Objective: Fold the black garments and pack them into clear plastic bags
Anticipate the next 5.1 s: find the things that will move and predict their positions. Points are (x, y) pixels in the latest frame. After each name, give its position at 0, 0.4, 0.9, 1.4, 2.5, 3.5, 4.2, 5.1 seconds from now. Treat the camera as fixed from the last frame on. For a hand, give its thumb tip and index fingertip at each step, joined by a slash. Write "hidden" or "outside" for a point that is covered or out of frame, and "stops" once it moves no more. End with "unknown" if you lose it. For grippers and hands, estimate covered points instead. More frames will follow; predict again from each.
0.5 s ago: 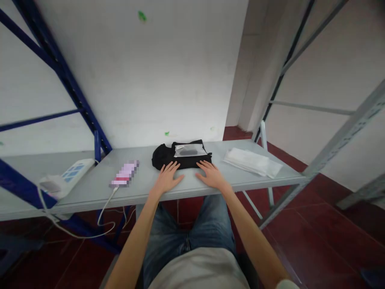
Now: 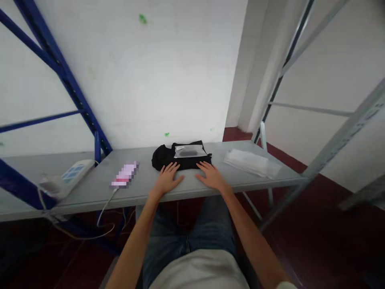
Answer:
small clear packet with dark contents: (189, 151) (189, 151) (189, 151) (189, 151) (189, 151) (189, 151) (187, 152) (215, 146)
right hand: (196, 175)/(196, 164) (196, 175)/(196, 164) (196, 175)/(196, 164) (196, 175)/(196, 164) (196, 175)/(196, 164) (197, 178)/(196, 168) (197, 154)/(190, 148) (211, 148)/(207, 144)

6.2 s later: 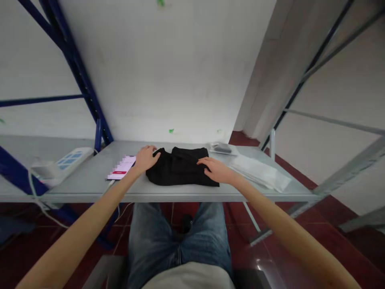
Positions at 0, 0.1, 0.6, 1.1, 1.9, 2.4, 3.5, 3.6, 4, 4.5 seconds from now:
left hand: (159, 154)/(158, 151) (159, 153)/(157, 153) (165, 161)/(168, 158) (155, 183)/(158, 179) (159, 160)/(154, 162) (161, 151)/(155, 152) (165, 148)/(160, 147) (171, 146)/(166, 143) (199, 163)/(198, 156) (165, 169)/(163, 162)
right hand: (207, 170)/(197, 165) (203, 172)/(193, 166) (216, 182)/(208, 176) (219, 184)/(212, 182) (212, 159)/(212, 157) (170, 167)/(177, 154) (164, 172)/(173, 159) (168, 171)/(177, 157) (213, 156)/(213, 147) (170, 160)/(180, 151)

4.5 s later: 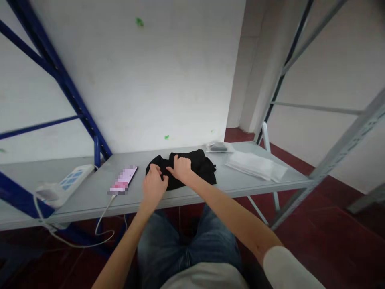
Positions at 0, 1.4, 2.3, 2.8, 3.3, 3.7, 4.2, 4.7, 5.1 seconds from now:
empty clear plastic bag: hidden hidden (252, 163) (202, 160) (190, 163) (182, 166) (182, 167) (193, 163) (193, 162)
left hand: (164, 175)/(162, 168) (183, 173)/(190, 167) (185, 177)/(189, 168) (181, 174)/(179, 163) (174, 172)/(176, 170) (187, 179)/(189, 174) (186, 180)/(189, 178) (174, 174)/(176, 172) (173, 173)/(174, 172)
right hand: (168, 165)/(177, 155) (200, 163)/(198, 154) (245, 169)/(243, 165) (206, 165)/(201, 164) (206, 170)/(202, 167) (193, 176)/(189, 176) (193, 177)/(189, 178) (214, 164)/(211, 166) (215, 164)/(212, 166)

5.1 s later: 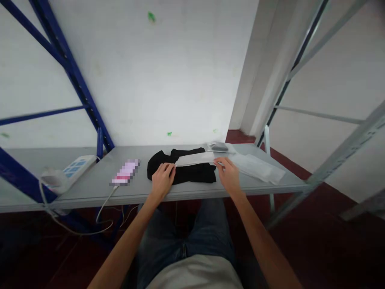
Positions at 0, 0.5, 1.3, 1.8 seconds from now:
empty clear plastic bag: (195, 159) (195, 159) (192, 156) (185, 152)
left hand: (174, 168)/(176, 167) (174, 169)/(175, 169) (182, 169)/(183, 170) (178, 164)/(183, 160)
right hand: (216, 162)/(213, 164) (217, 162)/(214, 163) (197, 168)/(190, 166) (184, 164)/(185, 152)

